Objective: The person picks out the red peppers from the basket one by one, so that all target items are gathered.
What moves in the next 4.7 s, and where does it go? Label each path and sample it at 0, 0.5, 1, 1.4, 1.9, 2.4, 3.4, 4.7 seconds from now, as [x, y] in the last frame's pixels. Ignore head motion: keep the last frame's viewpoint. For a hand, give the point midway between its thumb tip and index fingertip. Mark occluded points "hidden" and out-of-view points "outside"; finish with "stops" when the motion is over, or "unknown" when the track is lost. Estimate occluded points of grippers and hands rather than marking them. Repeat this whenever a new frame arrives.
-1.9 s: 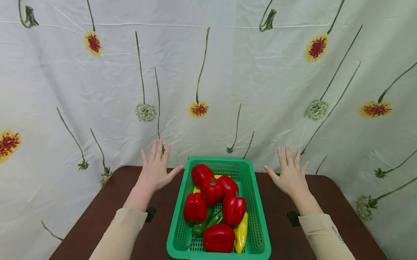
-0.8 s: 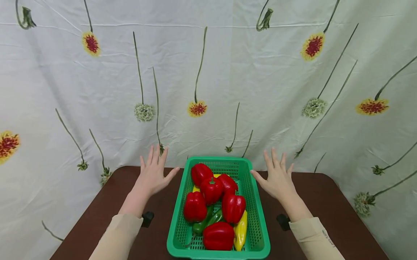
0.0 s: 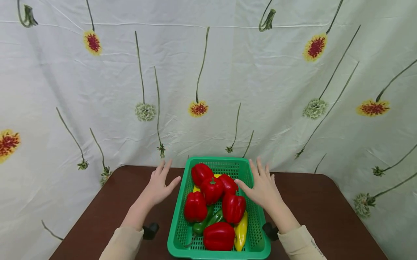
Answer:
red bell pepper: [234, 208] [234, 208] [234, 208] [234, 208] [231, 208] [232, 206] [271, 171] [276, 193]
left hand: [167, 168] [170, 178] [173, 188] [173, 190] stops
right hand: [235, 169] [229, 175] [225, 186] [225, 193] [225, 198] [226, 197] [271, 166] [274, 187]

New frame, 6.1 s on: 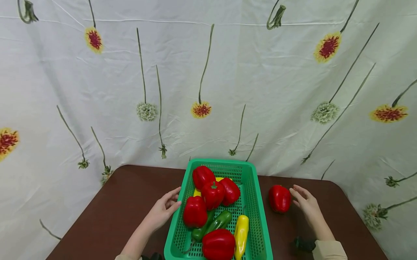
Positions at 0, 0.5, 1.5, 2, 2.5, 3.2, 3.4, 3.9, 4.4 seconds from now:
red bell pepper: [230, 191] [230, 191] [230, 191] [230, 191] [228, 192] [230, 191] [231, 187] [241, 173] [263, 169]
right hand: [283, 186] [275, 169] [226, 171] [225, 178] [223, 186] [224, 186] [226, 183] [238, 171] [261, 168]

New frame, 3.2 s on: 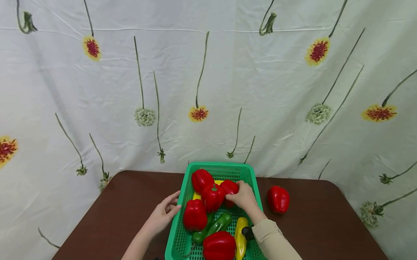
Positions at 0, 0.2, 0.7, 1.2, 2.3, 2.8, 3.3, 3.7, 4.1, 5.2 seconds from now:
red bell pepper: [229, 193] [230, 188] [238, 174] [260, 169] [301, 192] [301, 200] [299, 203] [299, 203] hidden [298, 202]
right hand: [223, 188] [224, 185] [236, 173] [259, 169] [301, 191] [299, 199] [297, 203] [300, 203] unknown

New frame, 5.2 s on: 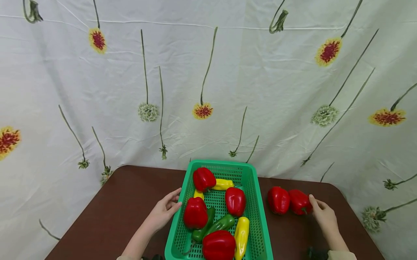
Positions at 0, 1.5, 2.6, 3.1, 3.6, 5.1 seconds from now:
red bell pepper: [195, 213] [195, 213] [195, 213] [196, 214] [198, 204] [282, 190]
right hand: [305, 197] [228, 173] [190, 209] [191, 211] [195, 201] [281, 188]

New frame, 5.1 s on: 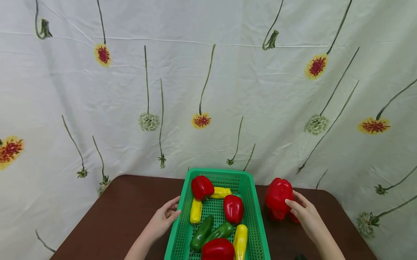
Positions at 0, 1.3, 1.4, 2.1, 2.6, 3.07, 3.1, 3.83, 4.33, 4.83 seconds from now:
red bell pepper: [279, 195] [287, 237] stops
right hand: [278, 193] [284, 233] [283, 234] [283, 232] [284, 221] [270, 201] [268, 201] [227, 214] [212, 230] [206, 244]

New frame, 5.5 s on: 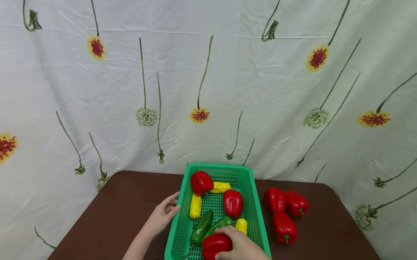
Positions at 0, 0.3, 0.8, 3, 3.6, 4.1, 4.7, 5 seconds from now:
red bell pepper: [217, 246] [218, 245] [220, 238] [310, 223] [307, 228] [305, 227] stops
right hand: [207, 244] [208, 243] [211, 231] [308, 224] [305, 229] [305, 228] [306, 219] [305, 203]

